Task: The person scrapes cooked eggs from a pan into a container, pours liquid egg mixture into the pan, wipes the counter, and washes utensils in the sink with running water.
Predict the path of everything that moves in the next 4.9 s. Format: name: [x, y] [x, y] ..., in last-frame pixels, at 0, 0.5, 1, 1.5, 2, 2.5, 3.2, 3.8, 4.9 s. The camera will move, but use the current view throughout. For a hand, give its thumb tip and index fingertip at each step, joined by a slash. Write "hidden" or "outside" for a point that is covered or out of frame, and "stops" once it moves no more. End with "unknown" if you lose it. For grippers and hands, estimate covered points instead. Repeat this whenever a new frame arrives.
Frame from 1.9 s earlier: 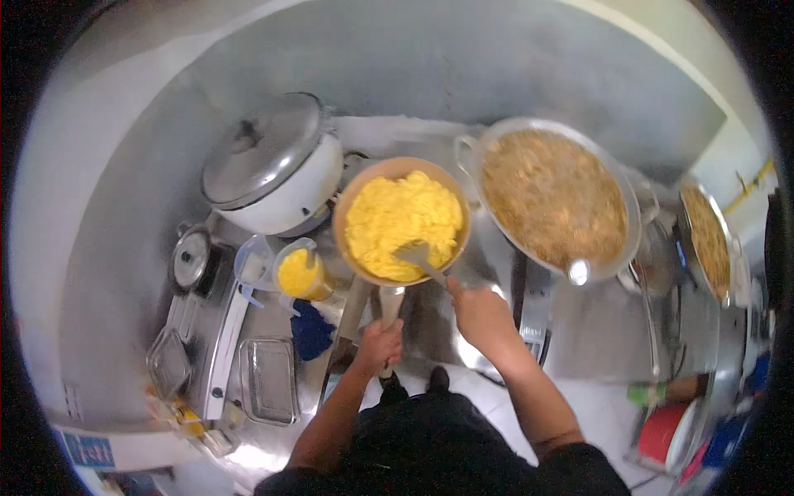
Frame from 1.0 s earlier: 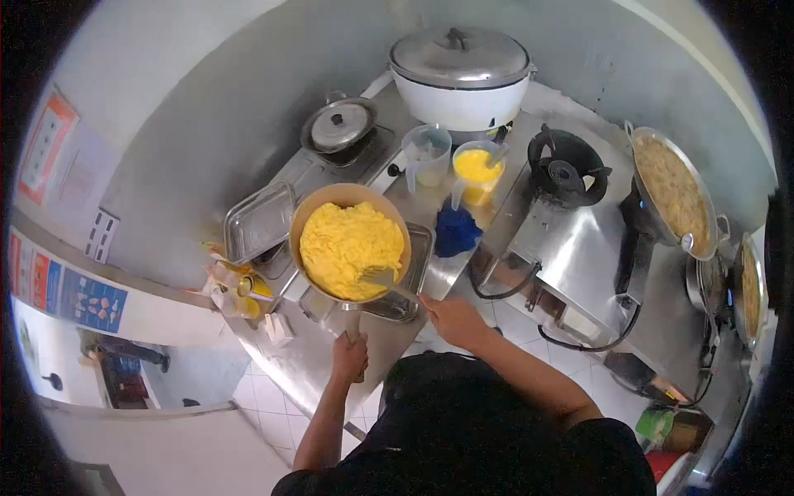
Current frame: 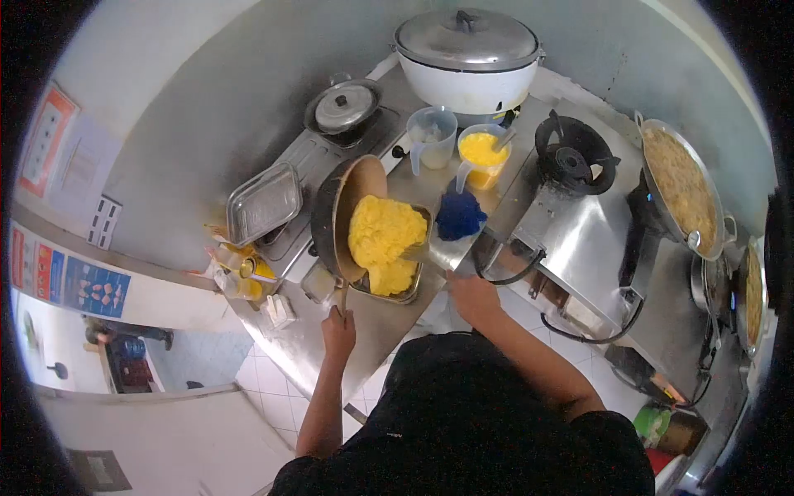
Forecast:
tan frying pan: [350, 221] [345, 219] [320, 223] [328, 213] [330, 210] [330, 209] [324, 212] [470, 175] [580, 144]
slotted spatula: [426, 259] [405, 238] [396, 230] [389, 247] [409, 236] [418, 261] [408, 274] [515, 212] [591, 250]
left hand: [350, 312]/[342, 316] [352, 316]/[344, 321] [331, 325]/[327, 332] [335, 319]/[327, 323] [334, 315]/[326, 319] [330, 315]/[322, 319] [321, 318]/[314, 322] [448, 281]/[442, 287] [574, 184]/[570, 192]
right hand: [461, 288]/[454, 273] [453, 262]/[440, 243] [434, 250]/[427, 236] [421, 261]/[424, 259] [433, 245]/[432, 242] [444, 276]/[442, 270] [431, 290]/[426, 282] [548, 266]/[545, 258] [607, 271]/[611, 269]

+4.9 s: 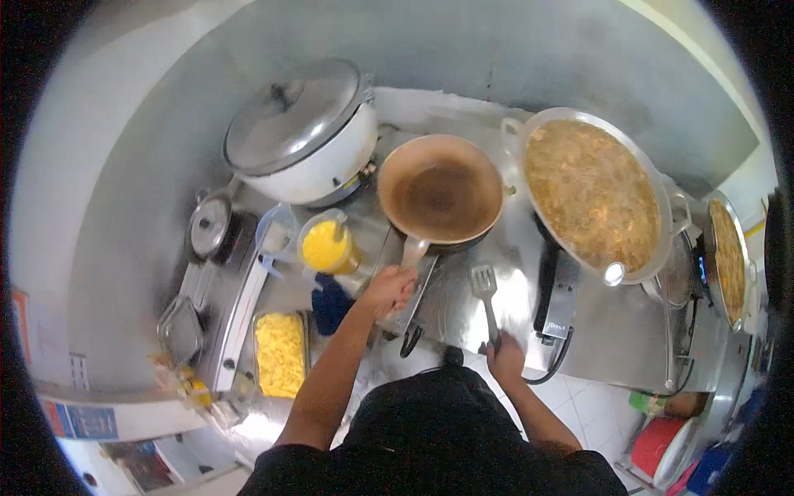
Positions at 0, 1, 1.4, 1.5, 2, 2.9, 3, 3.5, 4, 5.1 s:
small plastic oil cup: [196, 394] [196, 394] [196, 394] [196, 394] [196, 398] [289, 303] [340, 251] [419, 178] [417, 173] [404, 163]
left hand: [415, 269]/[409, 283] [260, 438]/[265, 432] [240, 426]/[240, 425] [223, 423]/[218, 426] [199, 400]/[199, 400] [278, 329]/[286, 326] [322, 277]/[330, 276] [414, 188]/[406, 185] [416, 186]/[409, 178] [398, 174]/[392, 172]
right hand: [494, 340]/[502, 334] [390, 333]/[386, 335] [382, 336]/[381, 341] [386, 334]/[380, 338] [386, 333]/[381, 336] [421, 378]/[418, 377] [436, 379]/[433, 377] [491, 364]/[487, 362] [495, 359]/[492, 356] [479, 365]/[477, 361]

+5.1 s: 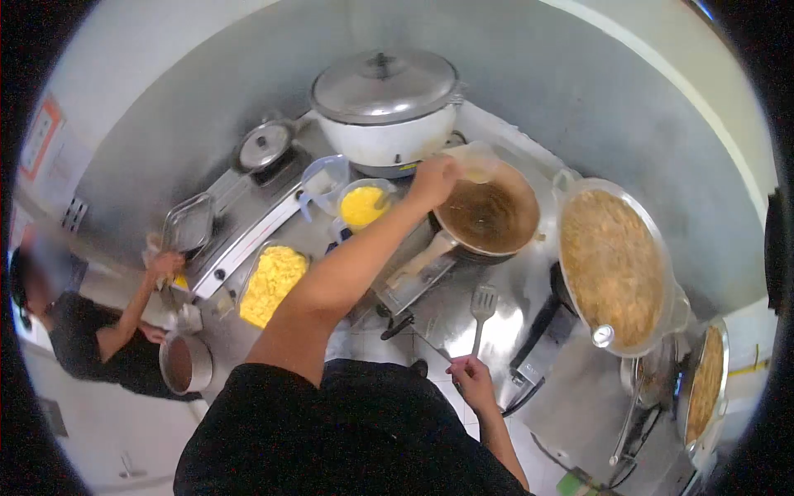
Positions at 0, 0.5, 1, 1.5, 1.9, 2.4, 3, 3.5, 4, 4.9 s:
small plastic oil cup: [470, 164] [303, 230] [212, 355] [139, 292] [153, 287] [154, 290] hidden hidden hidden hidden
empty steel tray: [189, 224] [189, 224] [189, 224] [189, 224] [189, 224] [232, 355] [352, 411] [565, 431] [577, 422] [555, 381]
left hand: [461, 170]/[457, 167] [287, 249]/[300, 246] [225, 371]/[235, 373] [150, 302]/[154, 297] [158, 293]/[161, 289] [152, 284]/[154, 277] [237, 381]/[237, 377] [333, 403]/[330, 389] [364, 385]/[366, 387] [479, 244]/[471, 226]
right hand: [454, 367]/[454, 364] [397, 357]/[395, 355] [304, 356]/[305, 351] [283, 357]/[288, 352] [295, 375]/[300, 367] [254, 371]/[269, 358] [403, 425]/[417, 405] [525, 449]/[528, 449] [528, 434]/[535, 443] [374, 198]/[382, 193]

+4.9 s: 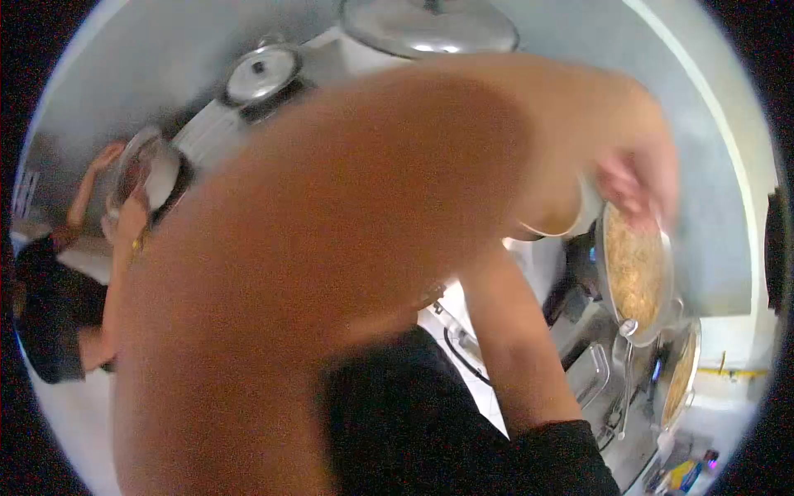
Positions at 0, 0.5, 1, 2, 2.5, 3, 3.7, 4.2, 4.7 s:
metal whisk: hidden [413, 124] [399, 145] [403, 144] [407, 149] [403, 137] [400, 150] [410, 132] [402, 150]
left hand: [594, 245]/[581, 222] [379, 207]/[368, 199] [373, 185]/[355, 169] [375, 178]/[366, 160] [374, 184]/[366, 166] [372, 177]/[366, 154] [371, 186]/[366, 164] [368, 177]/[365, 159] [368, 187]/[365, 167]
right hand: [424, 151]/[431, 145] [412, 118]/[421, 117] [417, 121]/[425, 126] [417, 119]/[425, 127] [423, 114]/[430, 120] [429, 109]/[433, 118] [435, 119]/[439, 128] [436, 100]/[438, 109] [408, 128]/[419, 134]

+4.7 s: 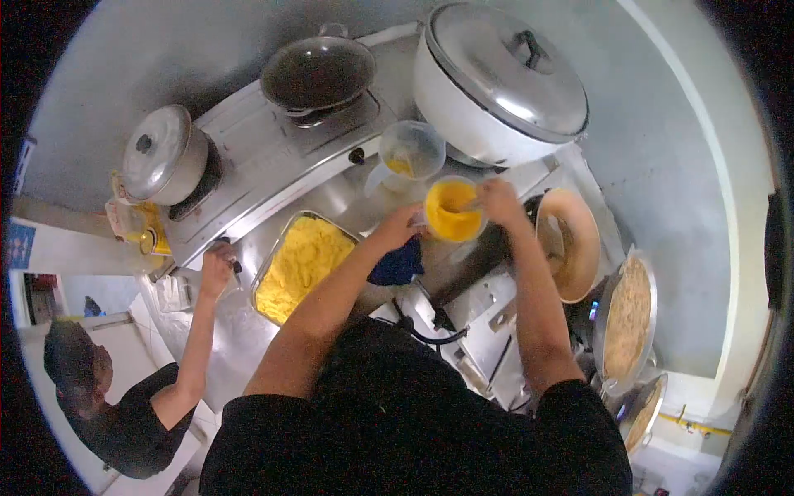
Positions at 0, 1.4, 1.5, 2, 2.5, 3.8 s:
clear plastic egg pitcher: [455, 210] [451, 209] [444, 211] [504, 192] [550, 209] [625, 247]
metal whisk: [466, 206] [461, 211] [453, 213] [506, 201] [561, 190] [605, 280]
left hand: [426, 235]/[426, 213] [417, 220]/[418, 210] [410, 205]/[412, 199] [486, 142]/[481, 142] [559, 162]/[546, 166] [636, 252]/[631, 232]
right hand: [479, 187]/[484, 193] [470, 195]/[477, 199] [465, 201]/[470, 207] [580, 179]/[578, 185] [636, 216]/[629, 221] [657, 332]/[646, 331]

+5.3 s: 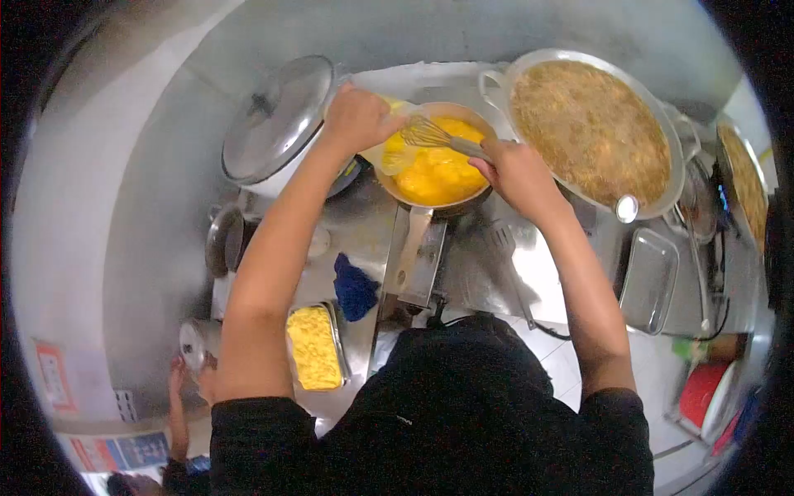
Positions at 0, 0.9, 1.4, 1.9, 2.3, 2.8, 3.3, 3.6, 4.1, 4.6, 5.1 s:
clear plastic egg pitcher: [383, 136] [252, 231] [281, 234] [282, 238] [274, 230] [295, 226] [288, 241] [273, 277] [280, 401] outside outside
metal whisk: [442, 138] [256, 227] [256, 227] [256, 227] [256, 227] [265, 230] [257, 252] [237, 299] [251, 457] outside outside
clear plastic measuring pitcher: [315, 241] [315, 241] [315, 241] [315, 241] [315, 241] [309, 238] [307, 252] [297, 282] [304, 388] outside outside
blue cloth: [355, 288] [355, 288] [344, 283] [332, 277] [371, 198] [373, 273] [370, 261] [360, 298] [379, 362] outside outside
left hand: [402, 122]/[377, 121] [230, 253]/[241, 246] [265, 247]/[273, 258] [275, 257]/[285, 264] [269, 250]/[279, 260] [289, 247]/[300, 250] [290, 265]/[299, 261] [277, 302]/[285, 299] [297, 428]/[305, 418] outside outside
right hand: [479, 164]/[493, 159] [354, 242]/[352, 231] [345, 313]/[340, 299] [335, 296]/[328, 279] [363, 211]/[365, 192] [353, 285]/[351, 265] [362, 261]/[360, 248] [353, 318]/[353, 311] [377, 362]/[368, 355] outside outside

